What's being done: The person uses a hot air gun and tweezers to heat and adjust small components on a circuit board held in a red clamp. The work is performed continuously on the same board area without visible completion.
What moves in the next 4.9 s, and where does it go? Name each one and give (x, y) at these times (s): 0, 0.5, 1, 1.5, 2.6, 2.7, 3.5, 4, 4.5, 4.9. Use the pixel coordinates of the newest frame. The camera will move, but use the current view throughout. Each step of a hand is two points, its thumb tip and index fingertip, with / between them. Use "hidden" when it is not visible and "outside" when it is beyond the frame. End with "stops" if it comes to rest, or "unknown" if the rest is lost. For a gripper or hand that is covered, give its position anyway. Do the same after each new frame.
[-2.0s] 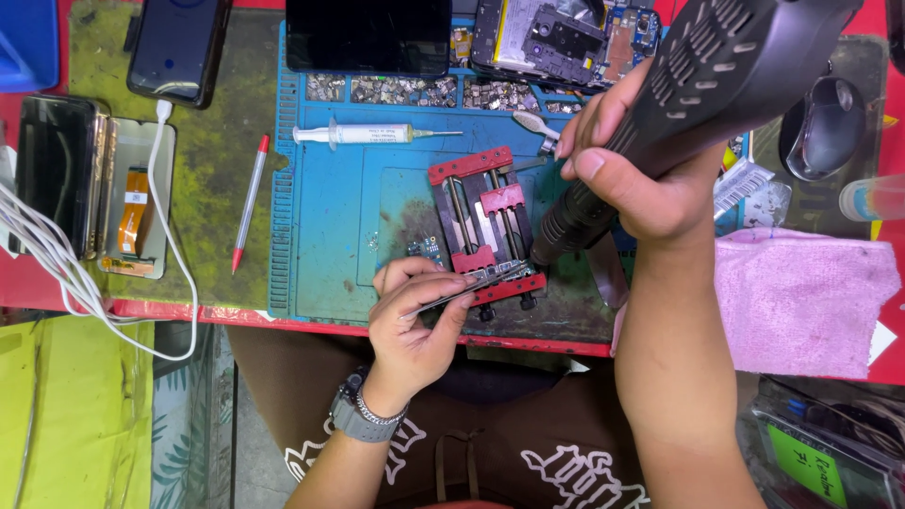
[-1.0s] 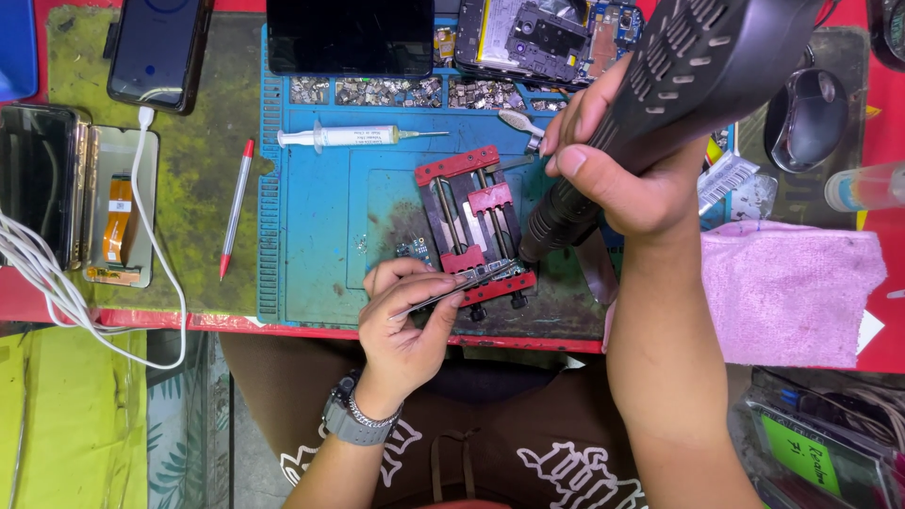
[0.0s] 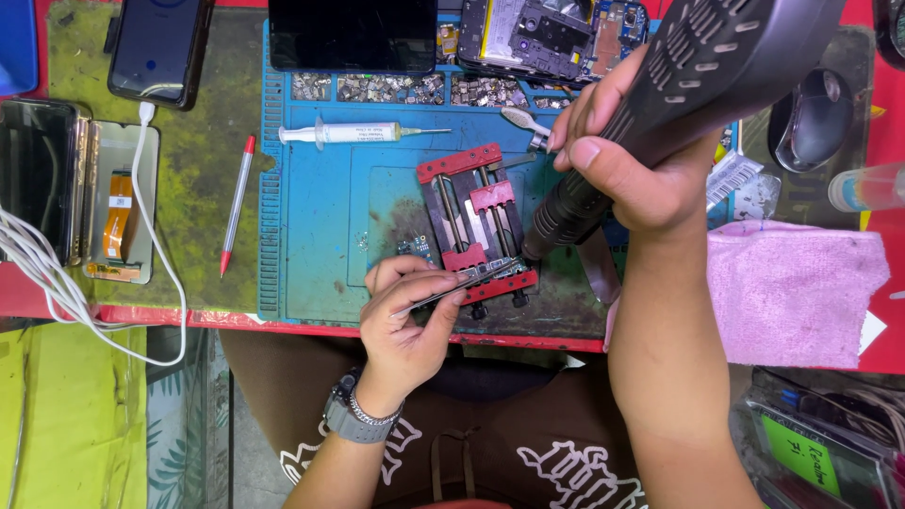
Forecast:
black hot air gun: (660, 107) (661, 107) (690, 92) (634, 138) (642, 109) stops
metal tweezers: (454, 288) (453, 289) (404, 307) (280, 316) (362, 323) (403, 310) (435, 288) (433, 287) (437, 288) (417, 306)
left hand: (462, 291)/(455, 283) (461, 292)/(454, 284) (415, 308)/(407, 301) (292, 317)/(275, 309) (377, 321)/(368, 312) (420, 313)/(407, 300) (443, 290)/(431, 280) (441, 293)/(433, 281) (443, 294)/(435, 283) (431, 307)/(422, 298)
right hand: (575, 140)/(599, 117) (577, 140)/(602, 116) (604, 106)/(626, 92) (622, 100)/(636, 76) (567, 123)/(594, 104) (570, 126)/(594, 105) (555, 133)/(580, 114) (554, 137)/(578, 119) (555, 137)/(578, 121) (567, 138)/(587, 120)

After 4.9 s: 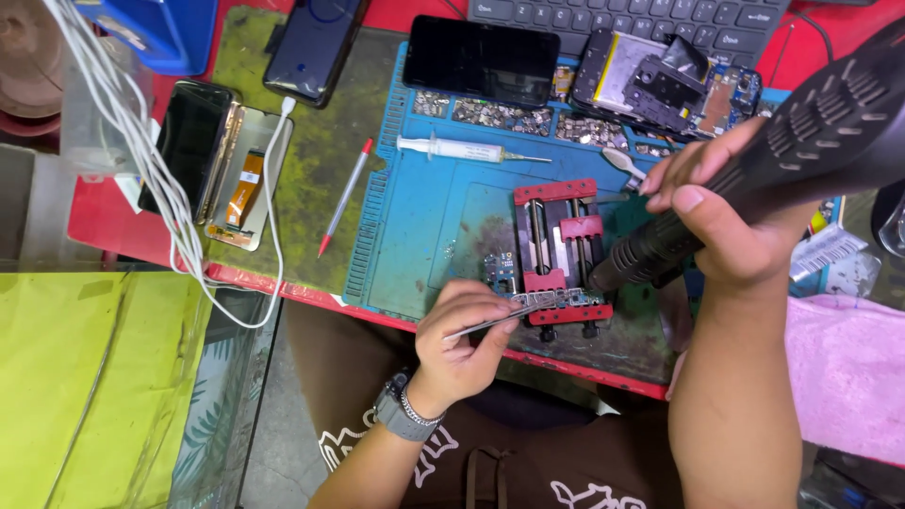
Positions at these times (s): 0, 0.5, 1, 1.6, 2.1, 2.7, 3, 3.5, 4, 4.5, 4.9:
metal tweezers: (502, 317) (505, 361) (488, 315) (516, 305) stops
left hand: (514, 320)/(509, 310) (512, 365)/(504, 357) (505, 316)/(494, 306) (521, 313)/(519, 302) stops

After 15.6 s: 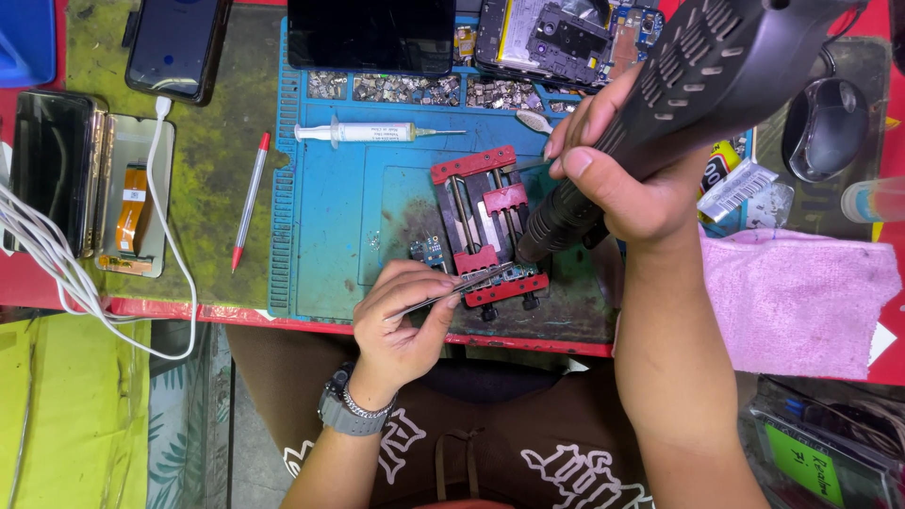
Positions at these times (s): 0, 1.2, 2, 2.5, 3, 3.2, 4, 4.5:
black hot air gun: (651, 119) (658, 165) (655, 156) (658, 152) (658, 150) stops
right hand: (571, 150)/(594, 129) (559, 194)/(587, 169) (560, 189)/(588, 162) stops

